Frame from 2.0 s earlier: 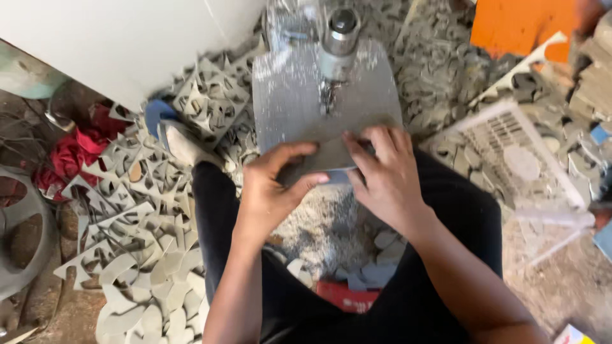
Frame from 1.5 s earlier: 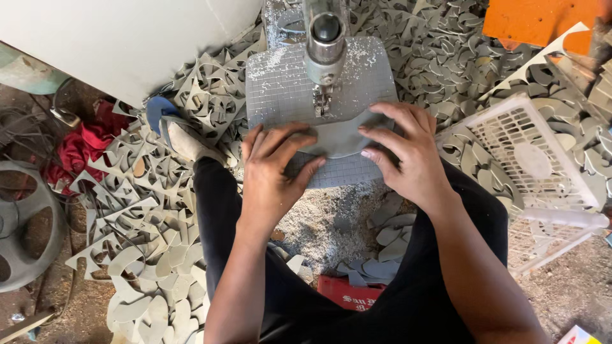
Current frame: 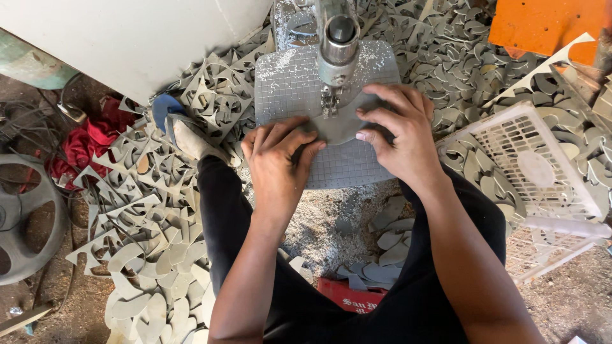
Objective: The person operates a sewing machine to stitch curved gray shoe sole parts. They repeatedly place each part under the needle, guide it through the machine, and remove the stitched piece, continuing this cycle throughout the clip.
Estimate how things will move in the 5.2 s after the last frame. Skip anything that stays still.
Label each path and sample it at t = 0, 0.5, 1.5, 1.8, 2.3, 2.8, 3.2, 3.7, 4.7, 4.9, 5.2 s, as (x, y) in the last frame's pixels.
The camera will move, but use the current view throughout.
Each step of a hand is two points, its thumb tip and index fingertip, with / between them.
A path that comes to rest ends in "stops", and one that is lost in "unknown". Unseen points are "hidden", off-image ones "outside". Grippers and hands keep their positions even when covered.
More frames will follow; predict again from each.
left hand: (324, 146)/(314, 137) (318, 140)/(309, 127) (325, 132)/(296, 101) (331, 128)/(301, 91) (325, 126)/(307, 83) (316, 122)/(309, 86) (324, 141)/(312, 107) (324, 140)/(314, 106) (316, 122)/(316, 94) (312, 124)/(308, 104) (318, 151)/(306, 117)
right hand: (357, 135)/(361, 120) (354, 138)/(363, 125) (335, 143)/(364, 110) (338, 156)/(363, 116) (345, 162)/(369, 128) (331, 162)/(360, 139) (329, 163)/(357, 137) (331, 163)/(355, 127) (316, 156)/(352, 99) (312, 153)/(353, 102) (322, 161)/(354, 104)

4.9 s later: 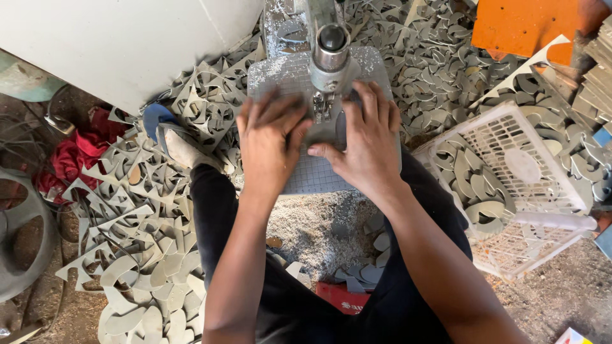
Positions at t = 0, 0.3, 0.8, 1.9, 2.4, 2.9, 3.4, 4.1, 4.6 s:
curved gray sole piece: (327, 118) (327, 124) (324, 122) (324, 114) (322, 107) (320, 94) (315, 88) (282, 80) (290, 144)
left hand: (310, 125)/(305, 105) (316, 152)/(303, 118) (321, 147)/(305, 115) (315, 134)/(301, 103) (315, 129)/(306, 99) (313, 121)/(311, 97) (312, 115)/(310, 90) (283, 115)/(271, 100) (307, 216)/(303, 204)
right hand: (310, 154)/(349, 102) (320, 162)/(349, 105) (342, 136)/(347, 103) (342, 138)/(353, 104) (342, 134)/(354, 98) (342, 133)/(355, 95) (341, 123)/(343, 92) (381, 96)/(387, 63) (322, 213)/(310, 185)

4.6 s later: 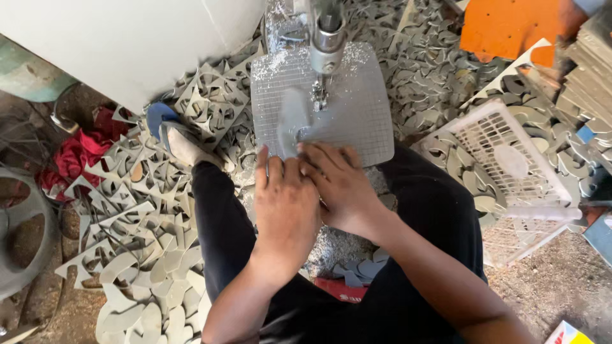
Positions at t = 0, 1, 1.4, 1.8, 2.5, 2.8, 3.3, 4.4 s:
curved gray sole piece: hidden hidden hidden (323, 216) (354, 154) (350, 138) (336, 128) (338, 131)
left hand: (307, 192)/(303, 181) (303, 137)/(306, 133) (298, 129)/(301, 124) (302, 129)/(303, 124) (327, 167)/(319, 141) (323, 158)/(322, 142) (310, 150)/(308, 138) (313, 147)/(305, 132)
right hand: (321, 192)/(309, 165) (318, 210)/(335, 199) (315, 199)/(362, 194) (309, 212)/(330, 199) (380, 145)/(385, 125) (386, 140)/(388, 124) (359, 139)/(367, 130) (364, 135)/(366, 117)

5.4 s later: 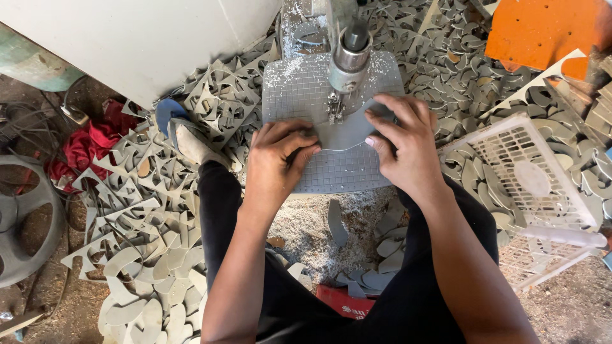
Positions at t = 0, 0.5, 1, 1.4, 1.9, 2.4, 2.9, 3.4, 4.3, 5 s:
curved gray sole piece: (341, 132) (341, 133) (343, 133) (343, 128) (343, 125) (341, 122) (344, 120) (343, 121) (343, 121) (339, 126)
left hand: (318, 150)/(314, 141) (316, 148)/(313, 137) (312, 141)/(311, 128) (311, 133)/(311, 118) (346, 144)/(302, 105) (352, 138)/(305, 89) (345, 140)/(315, 80) (349, 148)/(318, 97) (338, 143)/(319, 88) (333, 158)/(321, 125)
right hand: (370, 142)/(367, 118) (369, 143)/(368, 120) (365, 146)/(372, 129) (362, 144)/(372, 131) (358, 145)/(376, 124) (362, 156)/(374, 119) (355, 160)/(376, 130) (346, 159)/(370, 136) (343, 163)/(365, 132) (342, 168)/(359, 99)

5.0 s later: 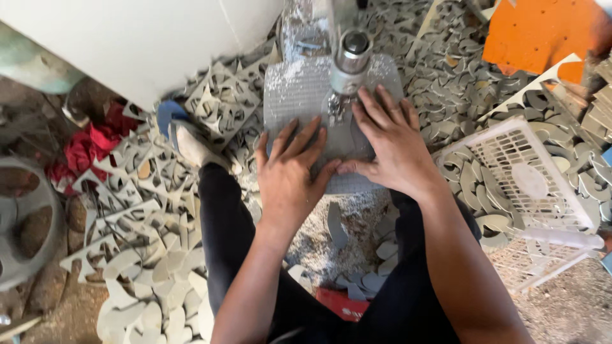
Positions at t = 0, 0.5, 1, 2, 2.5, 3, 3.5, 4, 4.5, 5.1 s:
curved gray sole piece: (339, 132) (339, 130) (337, 128) (336, 117) (337, 112) (337, 110) (336, 103) (328, 87) (296, 82) (325, 183)
left hand: (334, 163)/(322, 132) (334, 158)/(323, 127) (333, 153)/(321, 123) (324, 138)/(316, 115) (323, 132)/(316, 110) (323, 128)/(316, 107) (323, 121)/(318, 99) (308, 107)/(319, 85) (299, 133)/(290, 114) (313, 197)/(324, 187)
right hand: (343, 173)/(359, 105) (342, 163)/(362, 104) (341, 160)/(359, 102) (339, 154)/(361, 102) (339, 151)/(361, 99) (339, 150)/(363, 97) (340, 150)/(366, 100) (339, 142)/(364, 96) (385, 119)/(423, 81) (360, 221)/(355, 206)

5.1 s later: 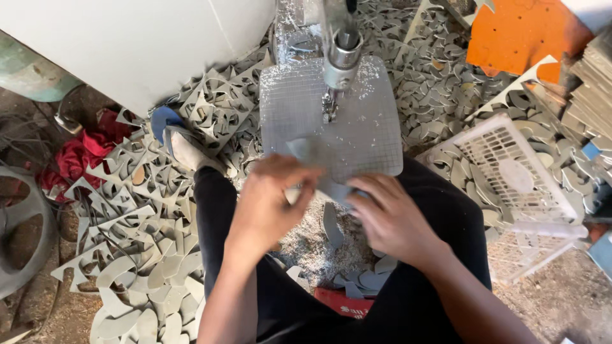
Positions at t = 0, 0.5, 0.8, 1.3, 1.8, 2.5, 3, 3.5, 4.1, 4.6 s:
curved gray sole piece: (332, 225) (332, 225) (332, 225) (332, 225) (327, 220) (352, 189) (337, 154) (339, 136) stops
left hand: (309, 186)/(320, 176) (306, 143)/(310, 136) (302, 144)/(305, 139) (302, 146)/(305, 141) (302, 141)/(305, 136) (329, 178)/(323, 162) (321, 157)/(309, 133) (334, 154)/(312, 125) (333, 151)/(313, 121) (328, 147)/(314, 116)
right hand: (355, 212)/(350, 197) (417, 212)/(422, 194) (314, 240)/(331, 224) (311, 232)/(335, 205) (304, 226)/(344, 199) (378, 227)/(350, 174) (366, 169)/(364, 133) (367, 139)/(367, 118) (367, 138)/(365, 116) (363, 139)/(368, 120)

